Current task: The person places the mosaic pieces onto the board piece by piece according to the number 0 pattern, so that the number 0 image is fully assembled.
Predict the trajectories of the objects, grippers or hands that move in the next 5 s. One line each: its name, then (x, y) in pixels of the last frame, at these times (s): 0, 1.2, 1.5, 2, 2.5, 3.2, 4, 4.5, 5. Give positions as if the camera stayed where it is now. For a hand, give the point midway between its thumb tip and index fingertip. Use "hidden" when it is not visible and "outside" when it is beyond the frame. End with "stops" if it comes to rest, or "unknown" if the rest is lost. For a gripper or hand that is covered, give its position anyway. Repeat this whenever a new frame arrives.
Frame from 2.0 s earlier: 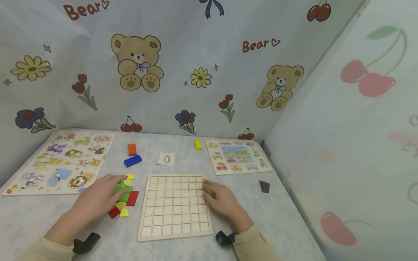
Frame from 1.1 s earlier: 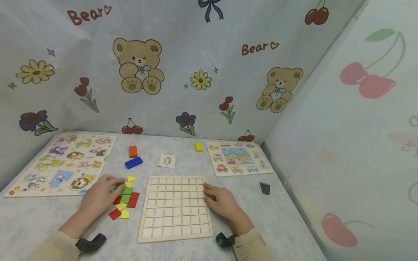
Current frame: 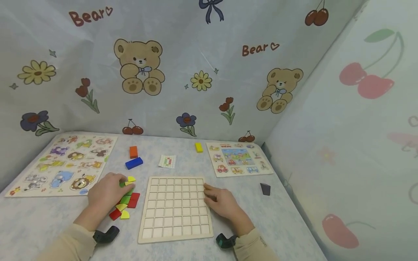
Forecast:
yellow quarter-circle tile: (129, 183) (130, 184) (143, 183) (169, 186) stops
red square tile: (135, 196) (135, 196) (135, 196) (135, 196) (135, 196) (135, 196) (135, 196) (139, 191) (166, 186)
left hand: (131, 186) (134, 182) (146, 179) (173, 183) (173, 186) (131, 195) (137, 198) (140, 191) (167, 184)

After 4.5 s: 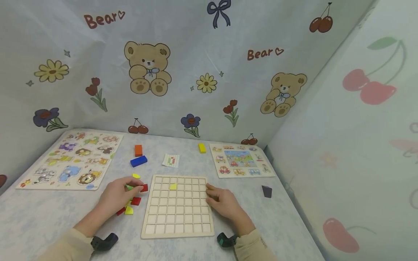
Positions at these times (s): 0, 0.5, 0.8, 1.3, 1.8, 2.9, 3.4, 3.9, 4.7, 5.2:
red square tile: (144, 188) (170, 183) (179, 182) (181, 186) stops
yellow quarter-circle tile: (136, 176) (136, 176) (136, 176) (136, 176) hidden (136, 176) (149, 171) (182, 179) (189, 188) (189, 187)
left hand: (145, 188) (172, 182) (181, 181) (183, 186) (150, 173) (137, 177) (151, 171) (184, 179) (192, 189) (189, 187)

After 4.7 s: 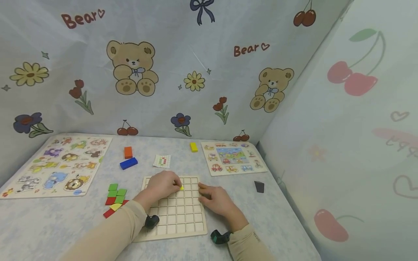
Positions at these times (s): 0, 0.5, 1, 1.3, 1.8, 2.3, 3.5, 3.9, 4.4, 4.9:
green square tile: (113, 187) (113, 187) (113, 187) (113, 187) (113, 187) (115, 186) (160, 191) (165, 193) stops
left hand: (183, 189) (180, 187) (126, 181) (116, 187) (115, 188) (115, 187) (161, 189) (166, 191) (165, 194) (139, 190)

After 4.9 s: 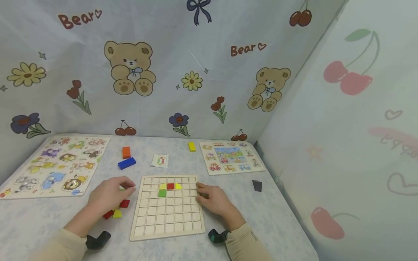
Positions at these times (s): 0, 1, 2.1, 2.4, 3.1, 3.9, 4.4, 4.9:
green square tile: (110, 193) (110, 193) (126, 189) (139, 194) (161, 199) stops
left hand: (137, 190) (110, 193) (125, 188) (140, 192) (162, 198) (157, 192) (121, 188) (121, 191)

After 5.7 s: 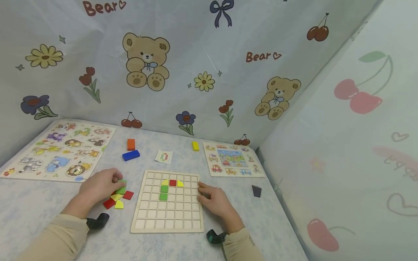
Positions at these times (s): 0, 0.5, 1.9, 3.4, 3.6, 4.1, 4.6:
green square tile: (123, 183) (122, 183) (141, 181) (163, 205) stops
left hand: (124, 185) (123, 185) (142, 180) (157, 193) (142, 179) (122, 192) (119, 200)

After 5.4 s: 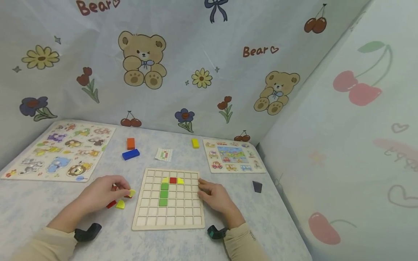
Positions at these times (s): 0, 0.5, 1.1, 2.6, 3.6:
yellow quarter-circle tile: (131, 193) (158, 207) (164, 211) stops
left hand: (132, 194) (157, 207) (166, 215) (162, 206) (124, 191)

